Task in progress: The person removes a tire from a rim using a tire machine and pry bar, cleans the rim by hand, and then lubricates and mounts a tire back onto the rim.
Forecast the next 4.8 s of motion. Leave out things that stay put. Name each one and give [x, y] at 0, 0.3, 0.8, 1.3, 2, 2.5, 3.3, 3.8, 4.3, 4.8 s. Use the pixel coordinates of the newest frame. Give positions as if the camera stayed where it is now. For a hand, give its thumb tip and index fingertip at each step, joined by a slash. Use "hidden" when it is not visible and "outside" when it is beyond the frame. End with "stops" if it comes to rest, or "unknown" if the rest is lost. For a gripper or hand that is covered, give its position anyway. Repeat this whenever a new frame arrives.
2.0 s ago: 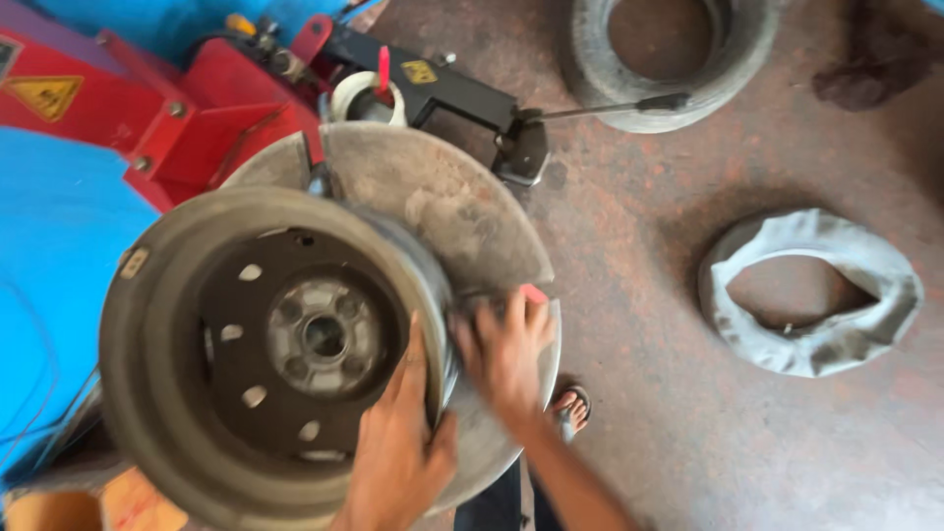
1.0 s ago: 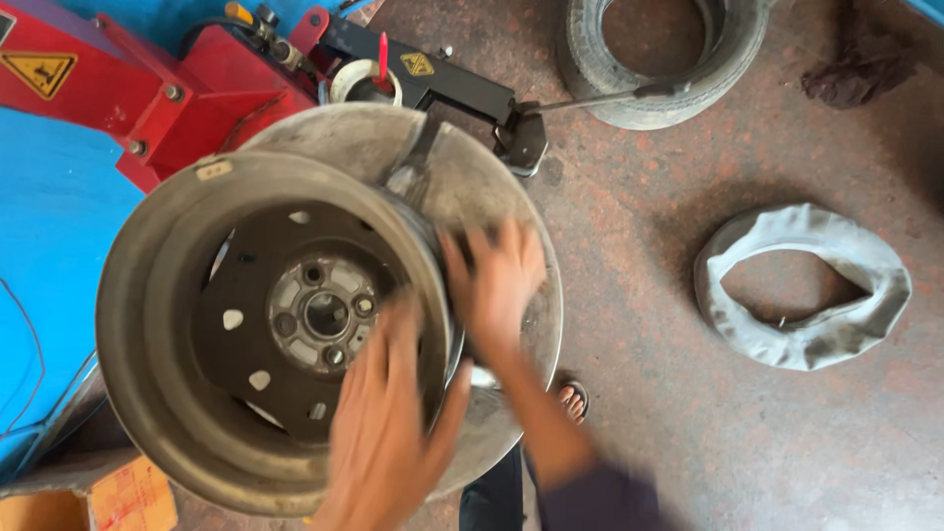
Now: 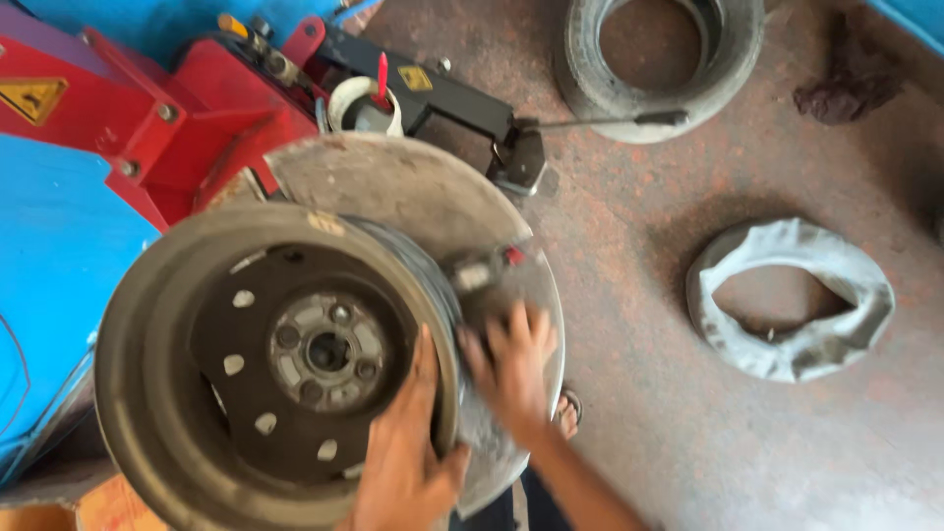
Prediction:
steel wheel rim: [283, 366] [287, 369] [273, 362] [277, 374] [299, 360] [301, 364] [301, 418] [314, 412] [322, 382] [308, 388]
left hand: [453, 439]/[410, 323] [452, 479]/[428, 349] outside/[427, 398] [477, 441]/[389, 340] [491, 421]/[405, 329] [481, 424]/[402, 330] [487, 458]/[411, 357] [492, 466]/[419, 356] [492, 461]/[437, 349] [463, 463]/[420, 356]
right hand: [457, 331]/[477, 307] [440, 270]/[460, 254] [462, 349]/[485, 333] [464, 337]/[489, 326] [470, 383]/[481, 361] [453, 369]/[467, 359] [431, 344]/[452, 330] [453, 361]/[470, 360] [444, 422]/[463, 402] [425, 411]/[445, 396]

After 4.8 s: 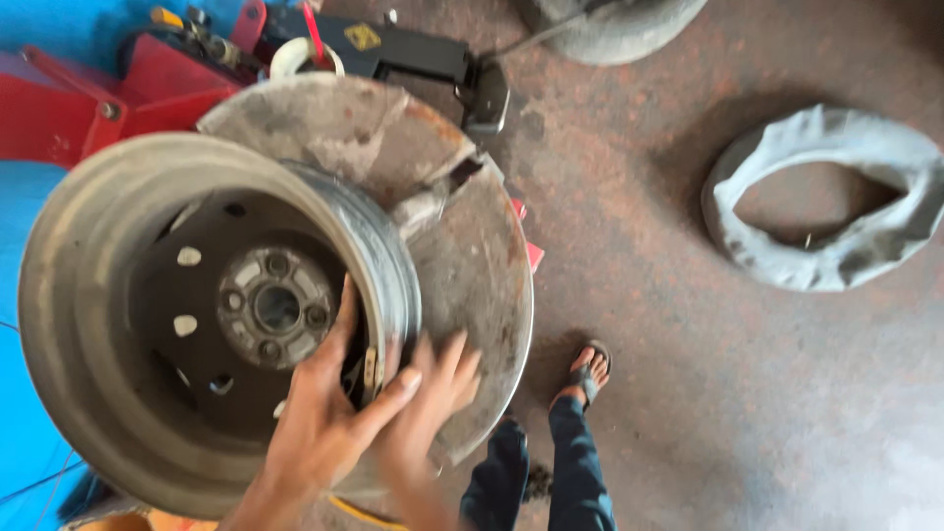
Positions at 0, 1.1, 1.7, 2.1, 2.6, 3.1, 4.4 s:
steel wheel rim: [224, 322] [251, 354] [228, 378] [223, 355] [214, 342] [219, 384] [247, 348]
left hand: [408, 382]/[349, 283] [423, 401]/[363, 306] [415, 376]/[371, 335] [407, 424]/[369, 354] [395, 444]/[363, 358] [327, 467]/[361, 417] [419, 406]/[381, 341]
right hand: [386, 351]/[407, 335] [395, 329]/[414, 317] [348, 269]/[365, 254] [415, 387]/[434, 366] [404, 291]/[427, 272] [411, 322]/[438, 304] [410, 336]/[428, 312]

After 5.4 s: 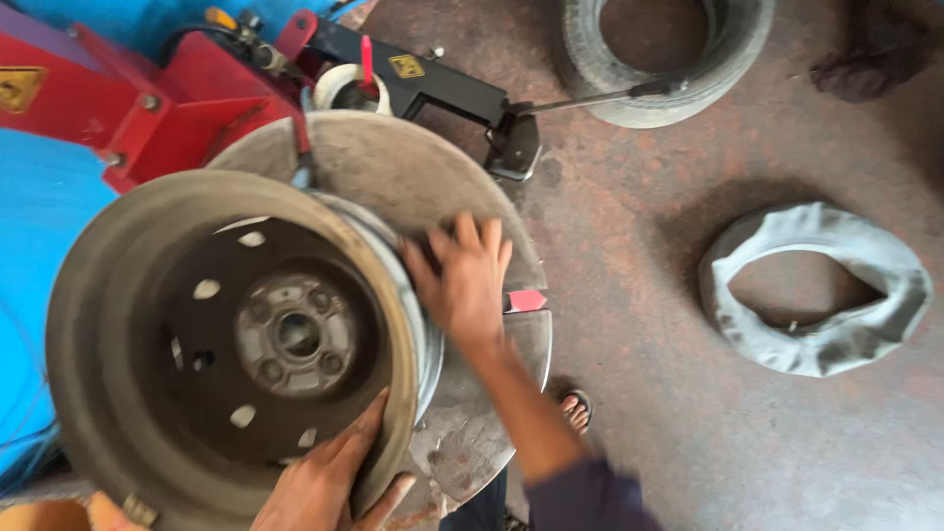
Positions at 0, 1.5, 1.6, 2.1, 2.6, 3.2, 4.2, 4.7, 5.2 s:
steel wheel rim: [248, 351] [246, 343] [257, 336] [233, 337] [221, 339] [244, 332] [9, 440] outside outside
left hand: [405, 477]/[384, 374] [429, 423]/[395, 340] [427, 414]/[389, 344] [433, 322]/[372, 245] [427, 403]/[365, 294] [399, 471]/[393, 345] outside/[2, 416] [175, 530]/[217, 505] [238, 499]/[300, 498]
right hand: [412, 253]/[431, 249] [405, 230]/[424, 219] [401, 212]/[418, 189] [430, 272]/[443, 250] [420, 248]/[439, 223] [418, 249]/[435, 227] outside/[665, 510] outside outside

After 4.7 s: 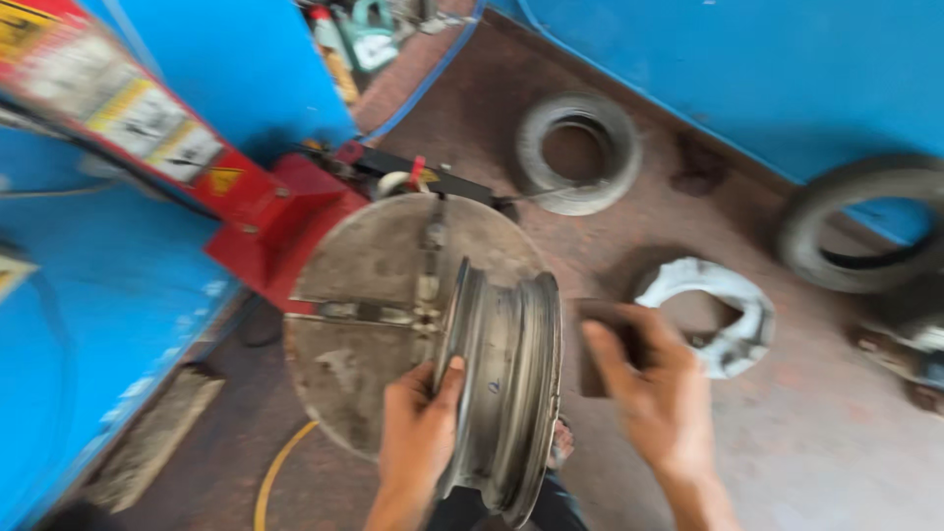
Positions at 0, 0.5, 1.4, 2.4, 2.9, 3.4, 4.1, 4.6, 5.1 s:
steel wheel rim: [499, 386] [512, 382] [514, 393] [519, 421] [513, 416] [515, 408] [505, 413] [519, 405] [514, 413]
piece of dark sandpaper: [608, 348] hidden hidden hidden hidden hidden [507, 437] [513, 444] [520, 451]
left hand: [455, 358]/[448, 372] [477, 350]/[486, 375] [478, 463]/[489, 473] [455, 344]/[478, 373] [481, 441]/[496, 462] [456, 335]/[465, 358] [445, 367]/[462, 398] [461, 364]/[480, 390] [464, 383]/[486, 421]
right hand: [593, 335]/[604, 317] [498, 422]/[506, 372] [479, 287]/[495, 284] [498, 427]/[501, 375] [494, 410]/[497, 369] [493, 420]/[498, 369] [494, 494]/[496, 431] [505, 428]/[507, 376] [499, 514]/[505, 447]

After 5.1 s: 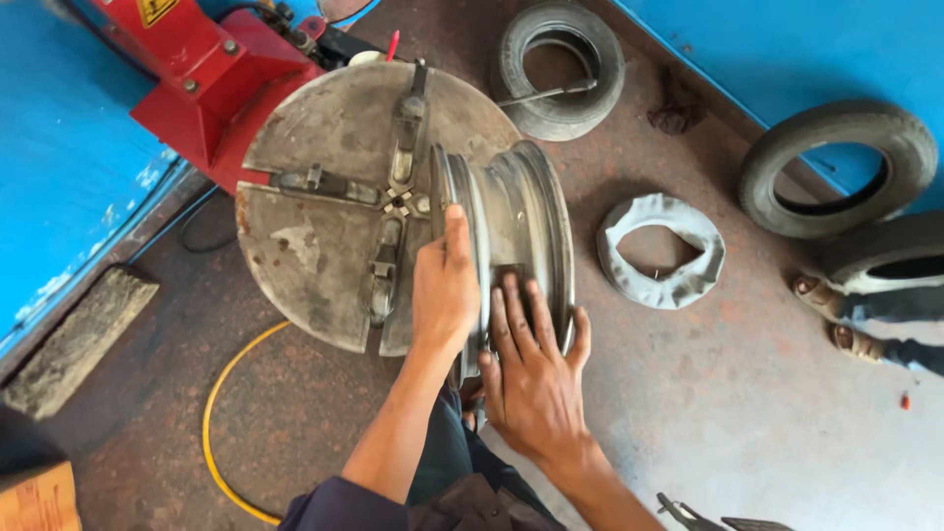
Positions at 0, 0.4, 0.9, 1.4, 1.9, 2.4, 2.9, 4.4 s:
steel wheel rim: [501, 258] [507, 266] [502, 265] [506, 260] [502, 269] [493, 273] [484, 284] [488, 257]
piece of dark sandpaper: [509, 280] [510, 271] [510, 266] [510, 261] [504, 269] [498, 277] [530, 265] hidden
left hand: [453, 215]/[470, 272] [454, 215]/[469, 276] [454, 216]/[474, 271] [456, 208]/[463, 278] [449, 246]/[469, 292] [433, 286]/[474, 320] [432, 292]/[463, 336] [431, 267]/[464, 291]
right hand: [481, 339]/[492, 277] [489, 320]/[501, 261] [487, 274]/[500, 227] [489, 310]/[503, 254] [487, 188]/[492, 181] [489, 356]/[495, 282] [525, 281]/[533, 256] [459, 221]/[480, 220]

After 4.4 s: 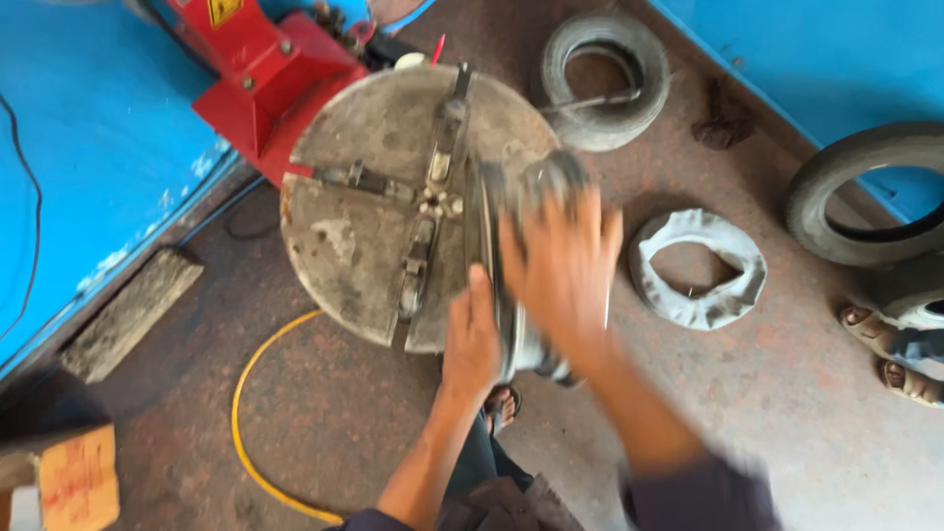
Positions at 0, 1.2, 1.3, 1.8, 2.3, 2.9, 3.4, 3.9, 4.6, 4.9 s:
piece of dark sandpaper: hidden [526, 292] [521, 284] [508, 275] [509, 312] [506, 268] hidden hidden hidden hidden
left hand: [474, 274]/[503, 300] [476, 197]/[484, 240] [474, 211]/[494, 251] [470, 252]/[485, 291] [474, 220]/[491, 261] [472, 244]/[492, 282] [480, 197]/[491, 241] [474, 189]/[500, 229] [486, 296]/[492, 333] [471, 234]/[473, 260]
right hand: [507, 232]/[527, 232] [514, 303]/[532, 294] [509, 286]/[528, 286] [497, 283]/[514, 275] [499, 316]/[517, 305] [496, 267]/[519, 271] [512, 245]/[535, 252] [507, 209]/[524, 217] [503, 237]/[524, 238] [495, 203]/[516, 213]

